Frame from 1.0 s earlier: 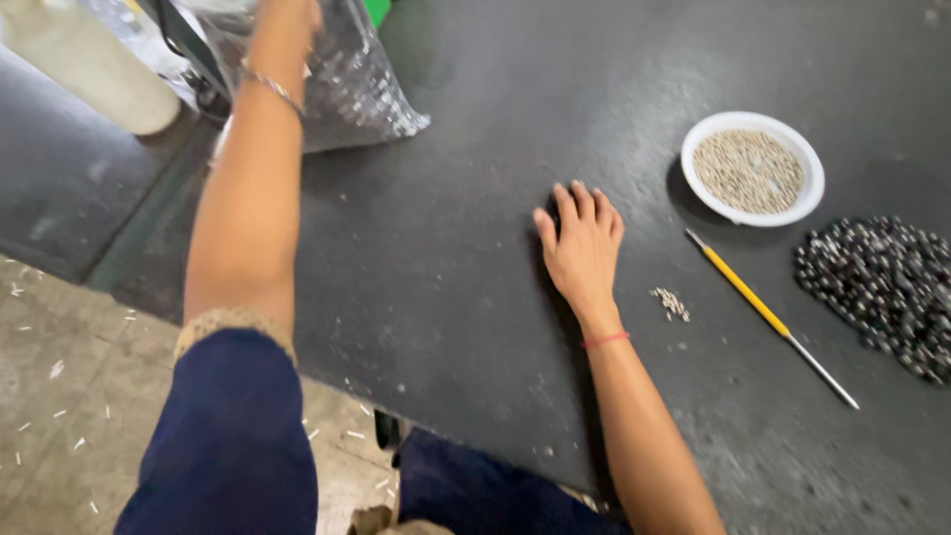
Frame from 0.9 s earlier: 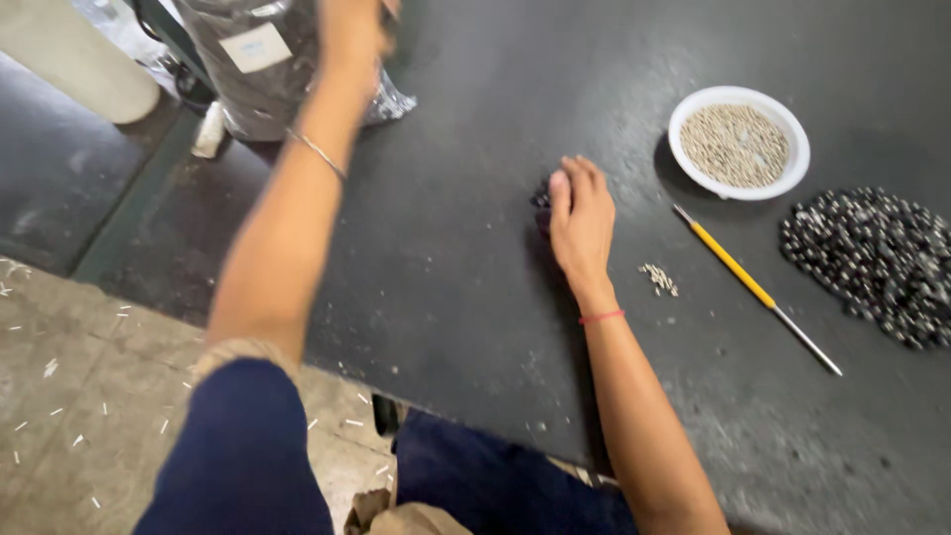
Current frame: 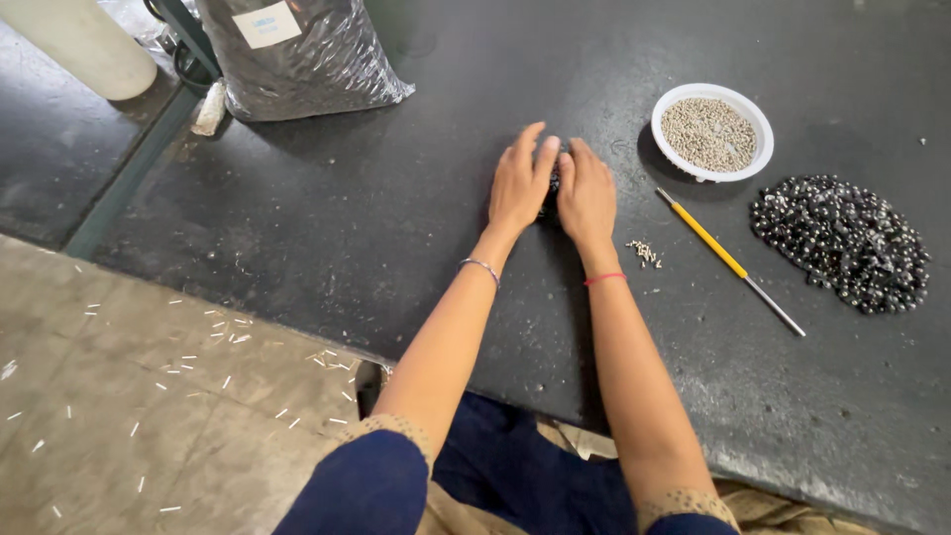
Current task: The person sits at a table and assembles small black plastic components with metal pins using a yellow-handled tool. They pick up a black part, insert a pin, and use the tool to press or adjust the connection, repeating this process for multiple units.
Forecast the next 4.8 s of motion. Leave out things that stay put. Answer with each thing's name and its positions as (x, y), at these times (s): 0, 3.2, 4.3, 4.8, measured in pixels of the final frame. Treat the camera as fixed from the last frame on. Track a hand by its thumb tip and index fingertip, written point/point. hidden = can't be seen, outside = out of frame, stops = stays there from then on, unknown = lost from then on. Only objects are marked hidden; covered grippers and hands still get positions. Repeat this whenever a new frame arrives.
pile of black plastic parts: (550, 193) (508, 203) stops
right hand: (564, 145)/(571, 127) (525, 507)/(528, 506) (675, 483)/(676, 477) (851, 532)/(874, 530)

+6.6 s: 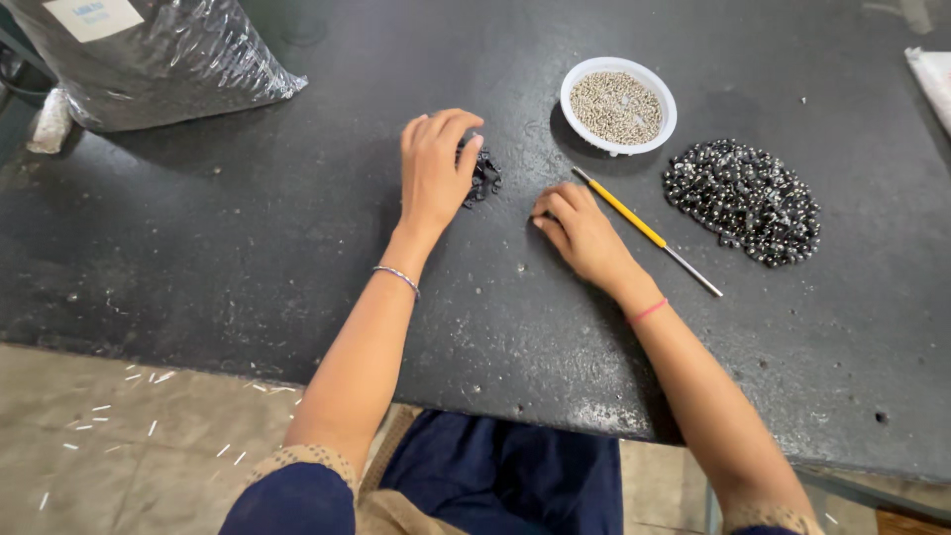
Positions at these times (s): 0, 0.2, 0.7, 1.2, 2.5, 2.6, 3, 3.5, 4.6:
yellow-handled metal tool: (646, 232) (646, 232) (646, 232) (646, 232) (625, 231) (630, 224) (647, 232) (633, 243) (635, 238)
small bunch of metal pins: hidden hidden hidden (591, 111) (573, 216) stops
left hand: (476, 139)/(474, 123) (447, 133)/(443, 115) (400, 114)/(396, 99) (382, 106)/(381, 99) (601, 220)/(568, 144) (610, 212)/(574, 136) (591, 124)/(568, 91) (547, 89)/(555, 86) (604, 173)/(606, 160)
right hand: (538, 225)/(541, 212) (538, 195)/(540, 187) (562, 152)/(562, 142) (554, 96)/(556, 84) (621, 199)/(629, 191) (632, 193)/(640, 186) (641, 165)/(639, 156) (622, 163)/(618, 155) (634, 192)/(634, 179)

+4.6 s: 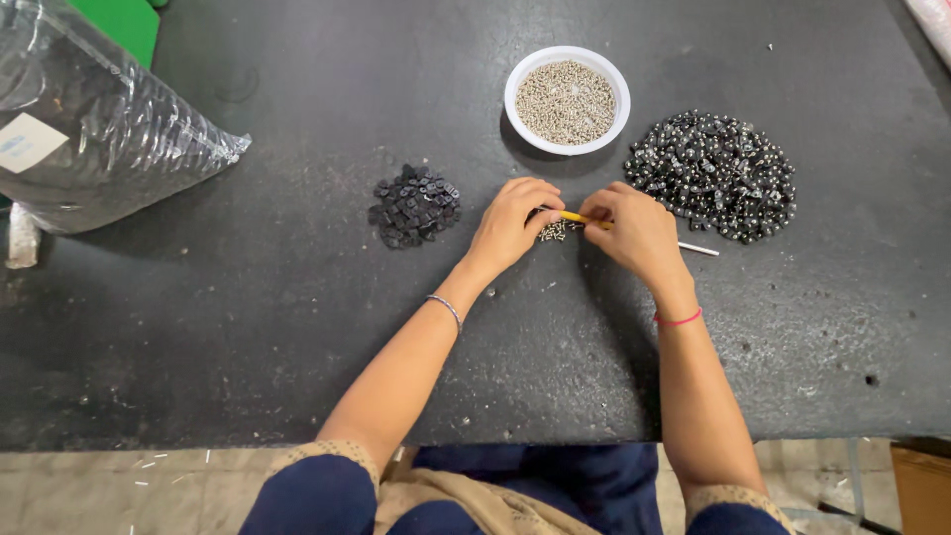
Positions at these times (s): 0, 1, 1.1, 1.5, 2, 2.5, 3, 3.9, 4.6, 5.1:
yellow-handled metal tool: (618, 229) (658, 227) (660, 225) (661, 235) (701, 193) (803, 176) (879, 175) (878, 170) (635, 261) (635, 261)
left hand: (557, 215)/(557, 202) (573, 219)/(558, 206) (572, 207)/(563, 190) (595, 212)/(589, 203) (643, 234)/(647, 206) (640, 285)/(641, 268) (679, 295)/(680, 275) (786, 259)/(784, 242) (477, 215)/(474, 206) (440, 205)/(432, 192)
right hand: (590, 229)/(588, 215) (639, 229)/(633, 212) (644, 229)/(638, 212) (654, 237)/(646, 220) (731, 207)/(731, 184) (860, 190)/(881, 169) outside outside (661, 234)/(657, 221) (613, 201)/(623, 179)

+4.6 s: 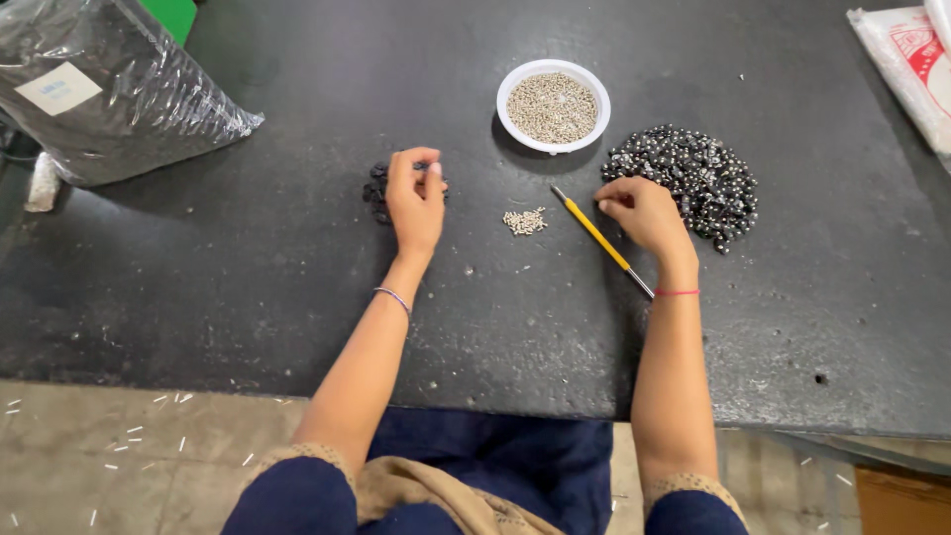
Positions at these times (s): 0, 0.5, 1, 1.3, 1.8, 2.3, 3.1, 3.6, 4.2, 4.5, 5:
yellow-handled metal tool: (609, 248) (609, 248) (609, 248) (609, 248) (609, 248) (609, 248) (609, 248) (609, 248) (618, 238) (624, 235) (631, 213)
pile of black plastic parts: (395, 193) (395, 193) (395, 193) (395, 193) (395, 193) (395, 193) (395, 193) (395, 193) (419, 189) stops
pile of black parts with metal pins: (684, 181) (684, 181) (675, 184) (671, 180) (671, 170) (667, 169) (676, 165) stops
left hand: (436, 167)/(433, 157) (404, 156)/(398, 142) (396, 157)/(389, 143) (397, 156)/(390, 140) (394, 154)/(387, 138) (395, 154)/(388, 138) (375, 140)/(370, 128) (329, 132)/(313, 125) (405, 165)/(388, 145) (388, 146)/(392, 136) (393, 157)/(392, 150)
right hand: (608, 205)/(605, 194) (561, 167)/(570, 146) (567, 144)/(573, 129) (590, 210)/(661, 164) (610, 163)/(675, 132) (638, 110)/(692, 107) (504, 129)/(505, 119) (503, 142)/(506, 138) (568, 212)/(565, 205) (572, 200)/(573, 193) (549, 167)/(545, 159)

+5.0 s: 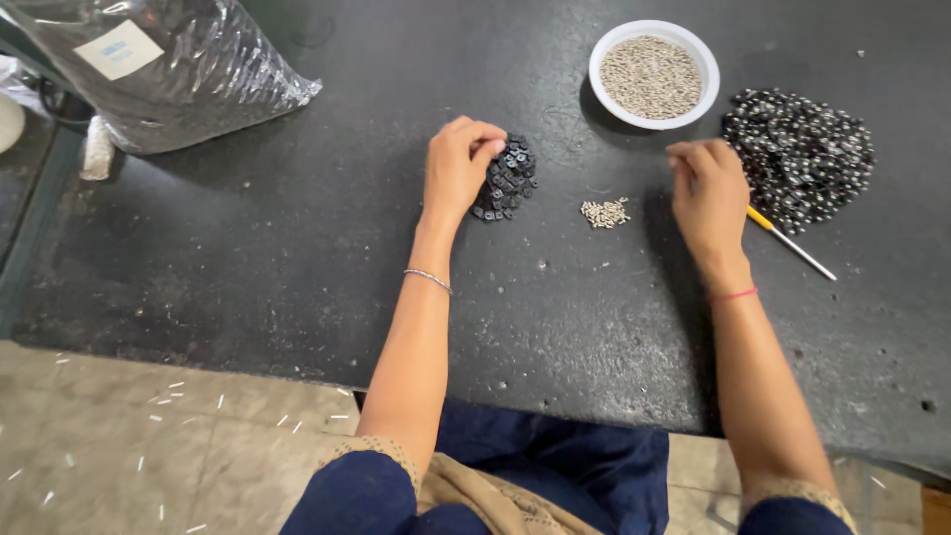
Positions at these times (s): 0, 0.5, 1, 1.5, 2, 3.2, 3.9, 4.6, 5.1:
small black plastic part: hidden hidden (552, 166) (598, 190) (599, 186) (617, 200) (587, 182) (603, 194) (609, 202)
left hand: (499, 142)/(499, 135) (526, 192)/(521, 178) (547, 179)/(545, 170) (592, 194)/(586, 186) (592, 192)/(591, 184) (610, 206)/(612, 197) (584, 193)/(587, 178) (600, 205)/(597, 199) (601, 211)/(600, 206)
right hand: (680, 162)/(677, 152) (682, 171)/(679, 164) (635, 215)/(634, 199) (626, 204)/(627, 197) (610, 198)/(616, 191) (623, 199)/(623, 193) (623, 209)/(621, 201) (614, 199)/(617, 192) (616, 207)/(610, 196)

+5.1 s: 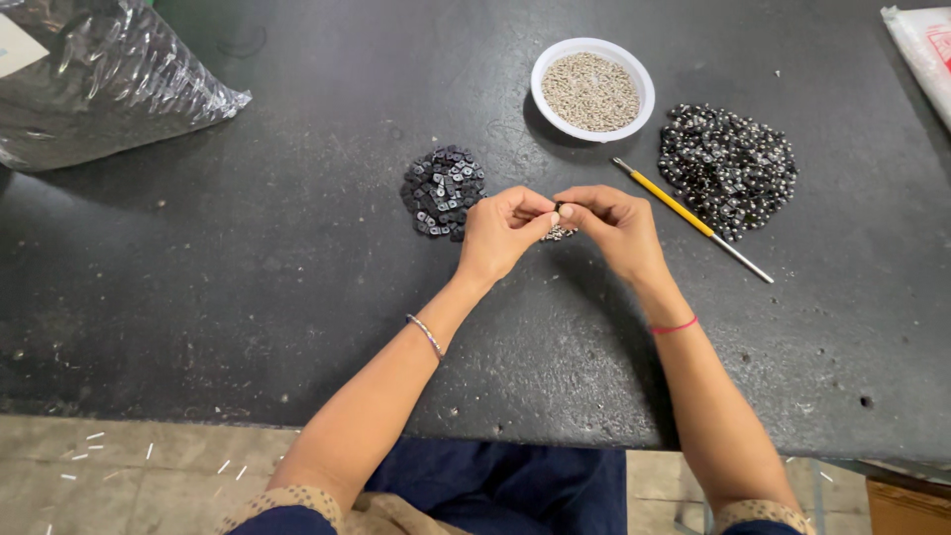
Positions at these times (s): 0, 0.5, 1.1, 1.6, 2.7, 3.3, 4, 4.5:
small black plastic part: hidden hidden hidden hidden (533, 206) (562, 203) (573, 193) (575, 185)
left hand: (551, 216)/(551, 211) (556, 218)/(554, 213) (548, 210)/(548, 199) (480, 207)/(482, 195) (530, 207)/(528, 200) (559, 196)/(560, 188) (566, 189)/(569, 182) (568, 186)/(570, 177)
right hand: (566, 211)/(561, 200) (568, 212)/(565, 204) (591, 198)/(596, 200) (686, 167)/(684, 164) (579, 228)/(574, 217) (586, 225)/(587, 218) (590, 219)/(589, 206) (594, 198)/(600, 192)

